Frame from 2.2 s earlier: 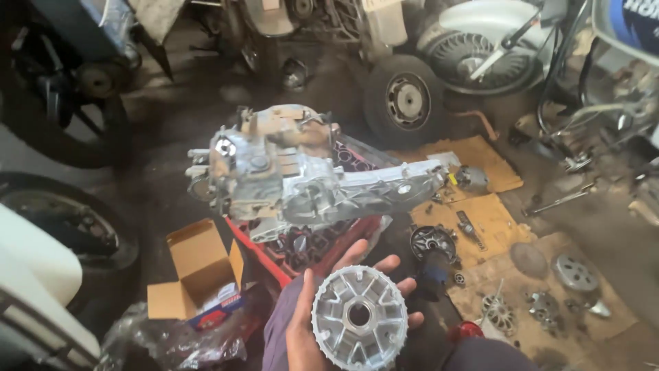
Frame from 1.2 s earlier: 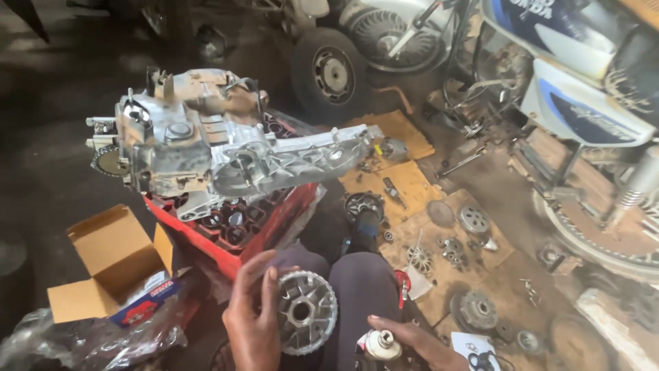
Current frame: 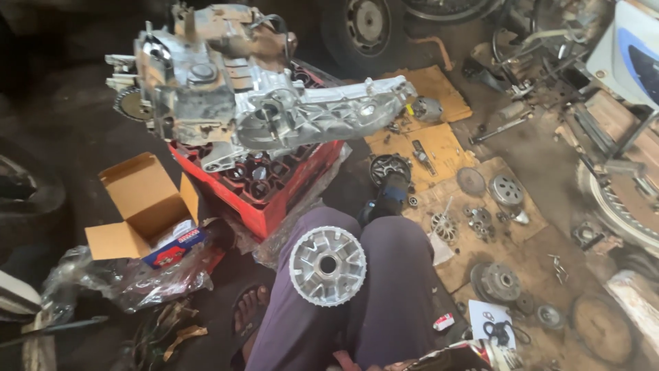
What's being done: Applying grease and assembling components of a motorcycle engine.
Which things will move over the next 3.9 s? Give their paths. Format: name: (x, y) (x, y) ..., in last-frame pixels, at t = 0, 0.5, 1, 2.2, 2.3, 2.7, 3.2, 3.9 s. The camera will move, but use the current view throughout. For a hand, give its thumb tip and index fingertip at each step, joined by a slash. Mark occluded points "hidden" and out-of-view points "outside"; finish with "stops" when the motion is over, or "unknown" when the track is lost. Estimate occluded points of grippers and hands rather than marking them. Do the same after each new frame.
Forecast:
black grease tube: hidden (452, 325) (441, 320) (425, 205) (419, 212) (394, 231) (393, 245) (391, 263)

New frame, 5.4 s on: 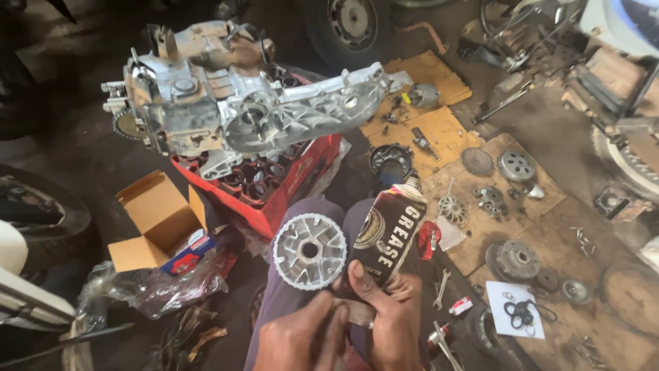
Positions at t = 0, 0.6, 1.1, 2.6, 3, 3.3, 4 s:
black grease tube: (383, 245) (389, 254) (378, 252) (389, 270) (381, 257) (392, 269) (357, 258)
left hand: (341, 312)/(338, 308) (350, 306)/(342, 308) (341, 311)/(334, 294) (358, 333)/(346, 321) (350, 322)/(347, 306) (346, 318)/(341, 313) (335, 309)/(322, 285)
right hand: (355, 270)/(348, 276) (366, 266)/(363, 263) (364, 269)/(361, 254) (367, 264)/(374, 261) (359, 287)/(360, 264) (352, 297)/(360, 274) (343, 264)/(334, 257)

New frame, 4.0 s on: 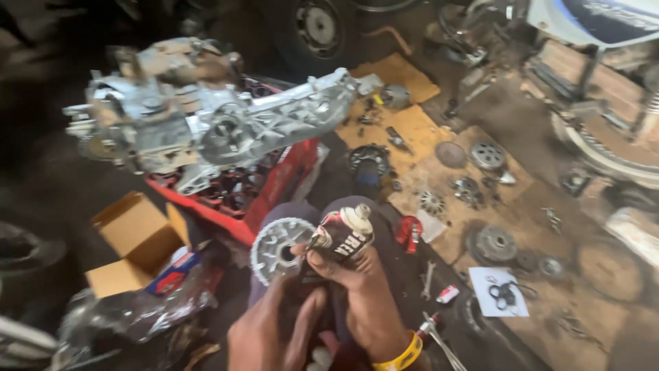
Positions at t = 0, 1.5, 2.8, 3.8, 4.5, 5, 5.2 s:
black grease tube: (332, 250) (319, 264) (305, 295) (279, 332) (281, 338) (286, 334) (283, 330)
left hand: (316, 302)/(302, 281) (305, 296)/(300, 284) (291, 343)/(276, 333) (273, 329)/(267, 308) (266, 344)/(265, 321) (265, 361)/(270, 326) (265, 349)/(267, 316)
right hand: (316, 256)/(308, 251) (323, 234)/(313, 229) (309, 272)/(312, 248) (311, 324)/(295, 291) (304, 341)/(287, 308) (304, 339)/(289, 311) (334, 327)/(313, 315)

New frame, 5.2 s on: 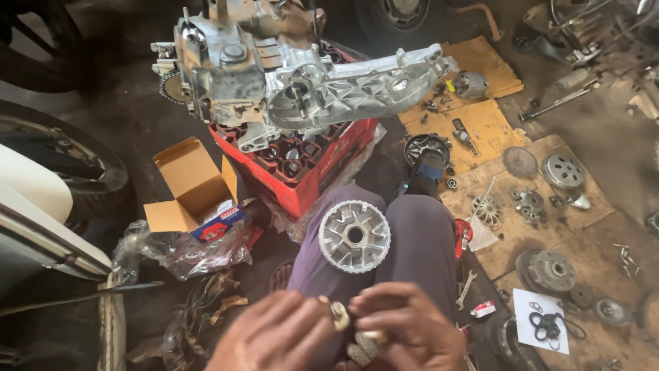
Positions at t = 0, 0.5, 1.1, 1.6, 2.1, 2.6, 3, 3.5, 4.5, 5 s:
black grease tube: (336, 325) (302, 315) (302, 322) (310, 324) (311, 327) (312, 326) (320, 324) (329, 331) (349, 328) (359, 337)
left hand: (312, 338)/(323, 306) (307, 286)/(311, 261) (311, 289)/(313, 266) (324, 292)/(319, 272) (323, 295)/(319, 275) (327, 295)/(321, 272) (331, 291)/(325, 271) (331, 311)/(332, 285) (337, 324)/(344, 306) (348, 341)/(350, 317)
right hand: (386, 332)/(369, 316) (384, 291)/(359, 258) (368, 289)/(360, 266) (371, 293)/(360, 261) (373, 295)/(367, 270) (367, 289)/(361, 266) (358, 286)/(367, 205) (386, 282)/(370, 242) (370, 331)/(368, 285) (366, 341)/(364, 307)

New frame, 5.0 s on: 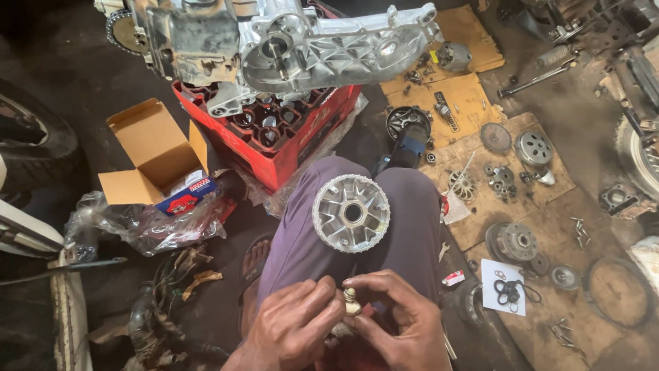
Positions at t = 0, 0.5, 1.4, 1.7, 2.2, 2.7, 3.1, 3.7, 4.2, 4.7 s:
black grease tube: (345, 317) (320, 319) (310, 310) (320, 311) (321, 314) (320, 313) (329, 313) (344, 320) (348, 321) (346, 325)
left hand: (333, 322)/(336, 298) (306, 302)/(317, 284) (316, 280)/(309, 266) (323, 294)/(314, 278) (329, 298)/(319, 281) (327, 299)/(320, 281) (321, 302)/(326, 281) (335, 328)/(342, 302) (331, 338)/(340, 305) (317, 345)/(331, 318)
right hand: (351, 319)/(349, 286) (379, 272)/(359, 236) (365, 257)/(373, 211) (396, 236)/(388, 207) (372, 266)/(356, 231) (364, 260)/(361, 236) (363, 295)/(368, 262) (351, 324)/(352, 288) (359, 312)/(359, 280) (354, 317)/(354, 297)

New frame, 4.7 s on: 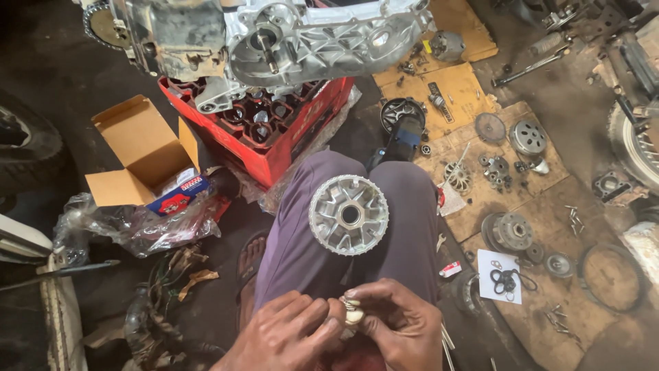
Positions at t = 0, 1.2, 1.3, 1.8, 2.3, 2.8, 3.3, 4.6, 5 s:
black grease tube: (347, 324) (308, 317) (308, 311) (312, 314) (310, 317) (310, 318) (324, 322) (346, 344) (287, 327)
left hand: (319, 345)/(332, 317) (305, 297)/(301, 279) (307, 290)/(302, 271) (316, 288)/(311, 274) (317, 290)/(309, 276) (317, 290)/(310, 278) (319, 308)/(316, 286) (318, 336)/(320, 337) (276, 301)/(270, 287)
right hand: (355, 315)/(354, 295) (347, 268)/(363, 193) (337, 263)/(354, 174) (375, 271)/(358, 225) (376, 255)/(360, 226) (368, 249)/(370, 228) (382, 281)/(371, 251) (366, 344)/(365, 309) (341, 282)/(346, 236)

